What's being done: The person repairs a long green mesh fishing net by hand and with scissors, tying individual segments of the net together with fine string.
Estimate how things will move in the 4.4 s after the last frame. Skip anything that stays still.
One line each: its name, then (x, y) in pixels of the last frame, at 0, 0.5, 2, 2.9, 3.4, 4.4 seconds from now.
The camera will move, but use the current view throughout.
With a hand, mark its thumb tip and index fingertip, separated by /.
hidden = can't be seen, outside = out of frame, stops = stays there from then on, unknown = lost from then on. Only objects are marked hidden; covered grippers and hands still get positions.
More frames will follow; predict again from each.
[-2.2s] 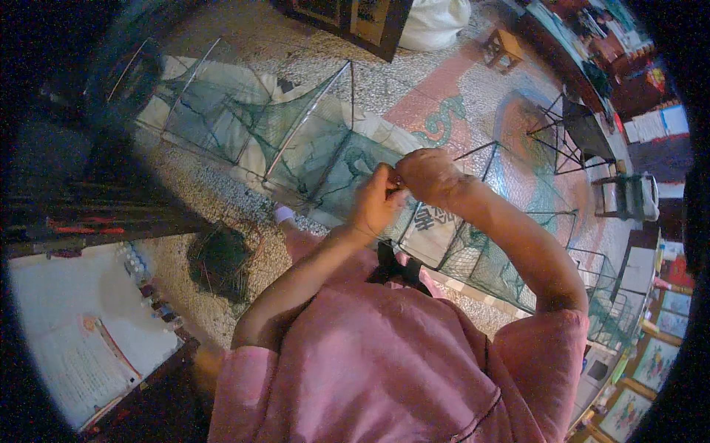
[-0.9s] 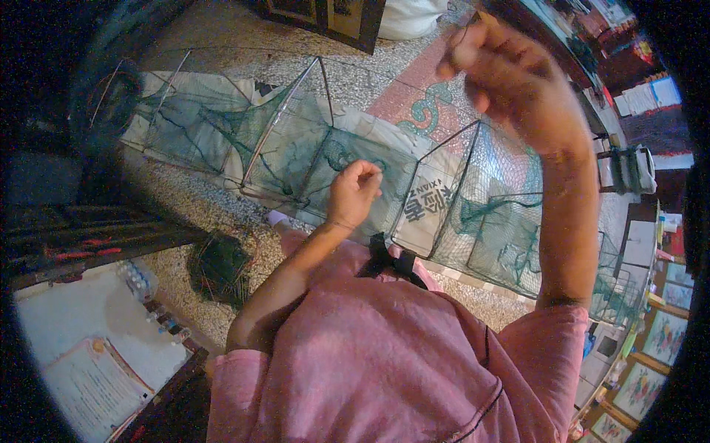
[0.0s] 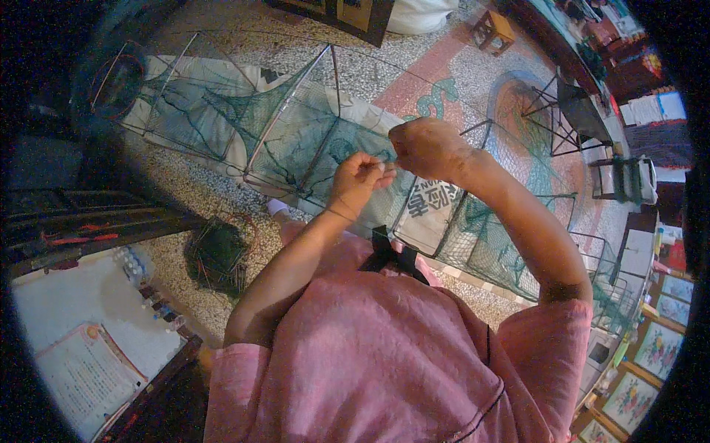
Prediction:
long green mesh fishing net: (388, 194) (381, 198) (386, 188) (387, 155) stops
fine dark string: (393, 163) (385, 173) (383, 144) (415, 174) (405, 184) (412, 169)
left hand: (381, 166)/(380, 164) (384, 171)/(380, 170) (350, 139)/(353, 139) (402, 187)/(401, 183) (398, 183)/(403, 178) (411, 188)/(406, 185)
right hand: (406, 160)/(407, 150) (392, 180)/(406, 167) (409, 157)/(402, 151) (416, 157)/(428, 148) (419, 202)/(431, 192) (403, 117)/(408, 123)

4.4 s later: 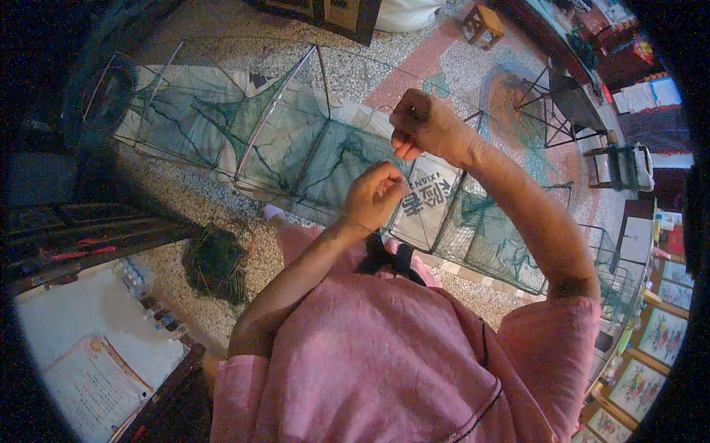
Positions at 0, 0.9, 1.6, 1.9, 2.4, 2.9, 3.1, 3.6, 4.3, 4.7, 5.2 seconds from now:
long green mesh fishing net: (375, 155) (375, 155) (372, 158) (370, 157) (365, 156) (364, 155) (362, 155) (360, 157) (362, 156) (363, 154) (364, 162)
fine dark string: (404, 168) (399, 166) (397, 173) (394, 172) (395, 176) (395, 174) (391, 173) (380, 176) (384, 175) (387, 174) (394, 173)
left hand: (404, 188)/(399, 185) (395, 178)/(390, 179) (390, 180)/(394, 178) (389, 179)/(394, 178) (389, 177)/(394, 177) (391, 177)/(393, 174) (389, 179)/(390, 176) (381, 178)/(377, 177) (382, 174)/(383, 180) (384, 174)/(384, 178) (394, 181)/(398, 186)
right hand: (392, 116)/(398, 123) (409, 151)/(415, 142) (406, 164)/(409, 160) (403, 162)/(404, 158) (404, 170)/(397, 163) (402, 173)/(395, 159) (397, 182)/(387, 160) (395, 177)/(398, 175) (393, 182)/(402, 171) (392, 181)/(406, 171) (400, 161)/(398, 162)

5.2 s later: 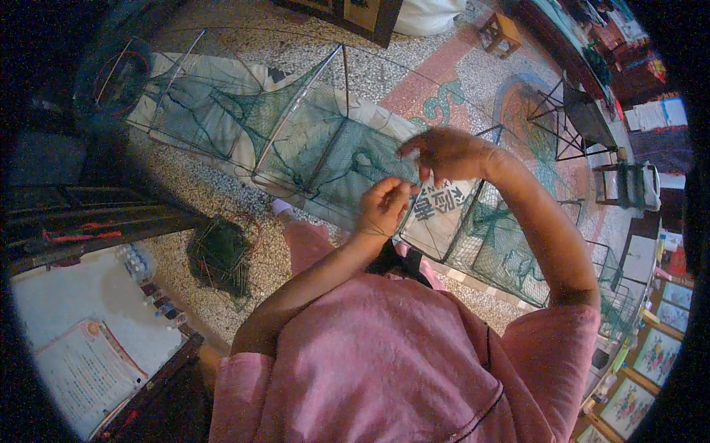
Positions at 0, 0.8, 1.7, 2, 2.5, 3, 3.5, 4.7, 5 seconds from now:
long green mesh fishing net: (382, 164) (386, 156) (381, 160) (386, 156) (386, 161) (396, 182) stops
fine dark string: (410, 177) (419, 179) (416, 177) (460, 169) (458, 161) (460, 146) (505, 128) stops
left hand: (410, 186)/(413, 191) (420, 184)/(419, 182) (430, 189)/(423, 172) (435, 187)/(438, 180) (439, 197)/(430, 185) (437, 181)/(433, 168) (483, 134)/(483, 140) (294, 258)/(306, 256) (490, 110)/(488, 105)
right hand: (417, 166)/(415, 166) (420, 174)/(428, 172) (429, 185)/(439, 190) (481, 133)/(480, 134) (486, 101)/(484, 102) (486, 91)/(483, 94) (527, 118)/(521, 116) (510, 102)/(516, 111) (513, 109)/(519, 118)

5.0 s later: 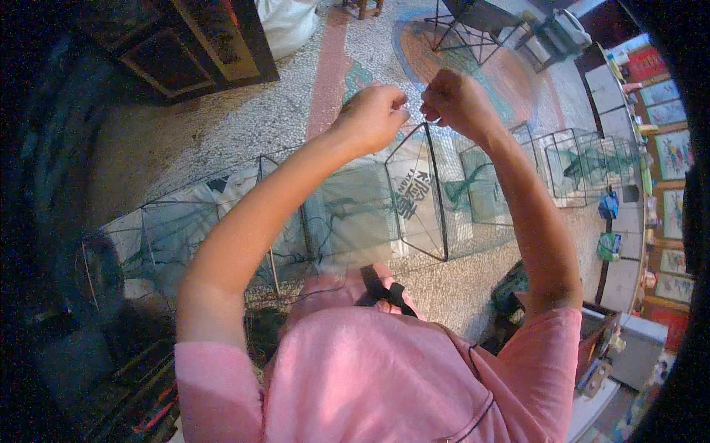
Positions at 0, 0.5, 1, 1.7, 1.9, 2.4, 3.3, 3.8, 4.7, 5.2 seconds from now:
long green mesh fishing net: (366, 205) (370, 206) (375, 204) (375, 205) (375, 206) (377, 209) (377, 202) (380, 198) (375, 204) (362, 206)
fine dark string: (425, 121) (427, 121) (426, 141) (418, 141) (417, 141) (422, 145) (423, 135) (427, 124) (423, 129) (421, 132)
left hand: (408, 117)/(403, 111) (425, 127)/(424, 120) (423, 130)/(426, 127) (416, 128)/(424, 126) (416, 129)/(424, 126) (419, 131)/(428, 128) (419, 128)/(422, 129) stops
right hand: (425, 97)/(434, 100) (432, 111)/(446, 107) (415, 151)/(420, 151) (422, 140)/(418, 140) (422, 144)/(417, 142) (433, 140)/(424, 143) (420, 149)/(424, 147) (432, 117)/(441, 116) (424, 140)/(426, 143) (416, 138)/(418, 139)

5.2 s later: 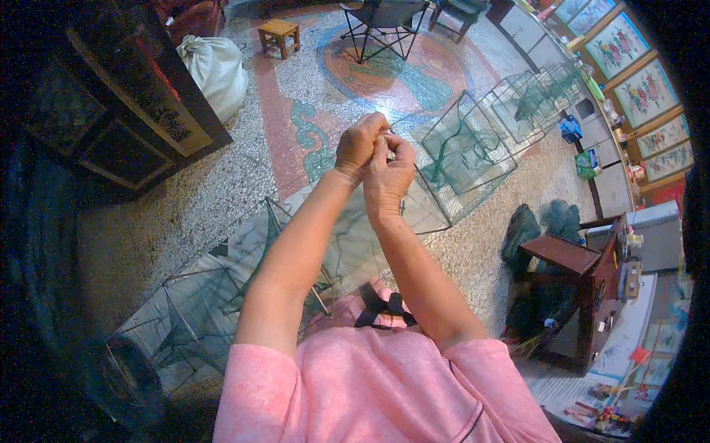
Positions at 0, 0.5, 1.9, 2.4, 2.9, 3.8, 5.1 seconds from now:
long green mesh fishing net: (361, 216) (354, 224) (366, 213) (366, 214) (362, 212) (359, 228) (373, 232)
fine dark string: (386, 133) (387, 134) (385, 137) (388, 142) (383, 145) (371, 128) (341, 233)
left hand: (385, 132)/(384, 126) (385, 132)/(386, 126) (382, 131)/(386, 127) (389, 134)/(389, 131) (386, 136)/(385, 129) (364, 114)/(360, 101) (337, 218)/(317, 220)
right hand: (385, 139)/(386, 140) (390, 138)/(385, 142) (391, 139)/(382, 135) (389, 138)/(380, 134) (392, 137)/(382, 135) (387, 152)/(388, 137) (328, 215)/(319, 215)

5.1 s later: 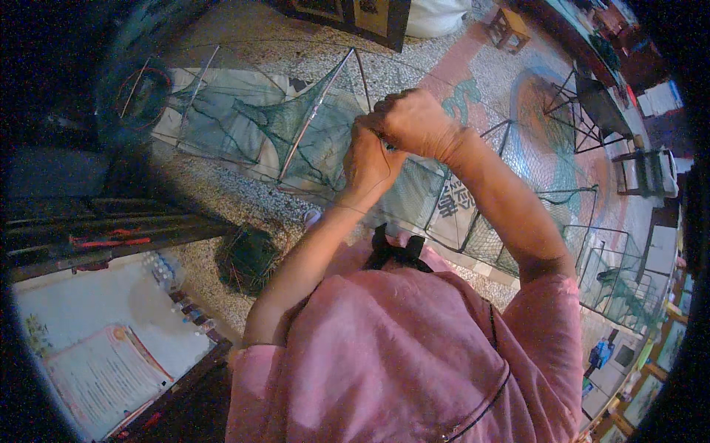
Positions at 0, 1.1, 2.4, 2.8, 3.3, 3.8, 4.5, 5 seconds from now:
long green mesh fishing net: (408, 194) (398, 213) (388, 202) (405, 181) (407, 185) (404, 184) stops
fine dark string: (385, 155) (361, 189) (357, 168) (424, 137) (382, 140) (380, 141) (369, 140) (358, 133)
left hand: (396, 143)/(380, 124) (379, 139)/(369, 134) (378, 138)/(367, 133) (376, 134)/(368, 135) (375, 142)/(369, 141) (375, 143)/(370, 140) (362, 143)/(365, 133) (352, 128)/(348, 124)
right hand: (391, 130)/(385, 121) (381, 198)/(359, 176) (388, 183)/(371, 169) (480, 129)/(491, 134) (383, 142)/(399, 140) (387, 143)/(388, 144) (371, 142)/(376, 145) (364, 126)/(369, 122)

